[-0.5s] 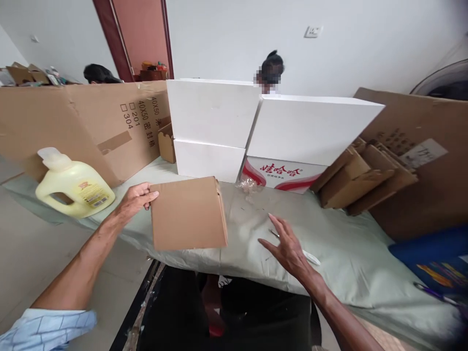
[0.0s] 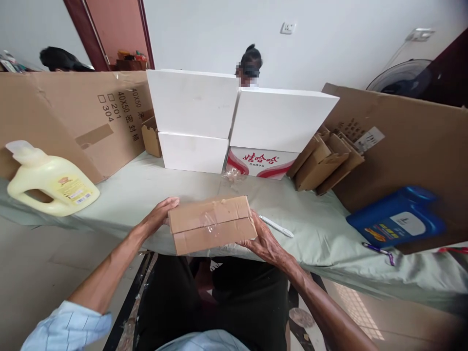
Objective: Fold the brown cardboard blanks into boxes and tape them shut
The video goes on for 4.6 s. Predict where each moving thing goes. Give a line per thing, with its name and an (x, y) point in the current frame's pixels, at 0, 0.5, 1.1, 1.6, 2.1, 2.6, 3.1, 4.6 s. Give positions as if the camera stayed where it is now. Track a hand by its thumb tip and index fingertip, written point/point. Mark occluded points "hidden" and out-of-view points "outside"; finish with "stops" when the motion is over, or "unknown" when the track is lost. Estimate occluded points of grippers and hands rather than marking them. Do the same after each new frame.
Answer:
small brown cardboard box: (212, 224) (209, 207) (211, 207) (210, 214) stops
white utility knife: (276, 226) (276, 226) (281, 208) (231, 212) (225, 211) (251, 205) (266, 221) hidden
left hand: (180, 201)/(181, 202) (184, 232)/(174, 186) (186, 209)/(187, 183) (186, 235)/(183, 196) (187, 236)/(183, 196) (185, 234)/(178, 197) (176, 204)/(176, 195) (195, 205)/(190, 202)
right hand: (235, 240)/(238, 207) (248, 231)/(245, 219) (280, 211)/(279, 216) (235, 213)/(235, 218) (226, 210)/(232, 217) (250, 204)/(257, 210) (263, 219)/(262, 218) (231, 222)/(240, 225)

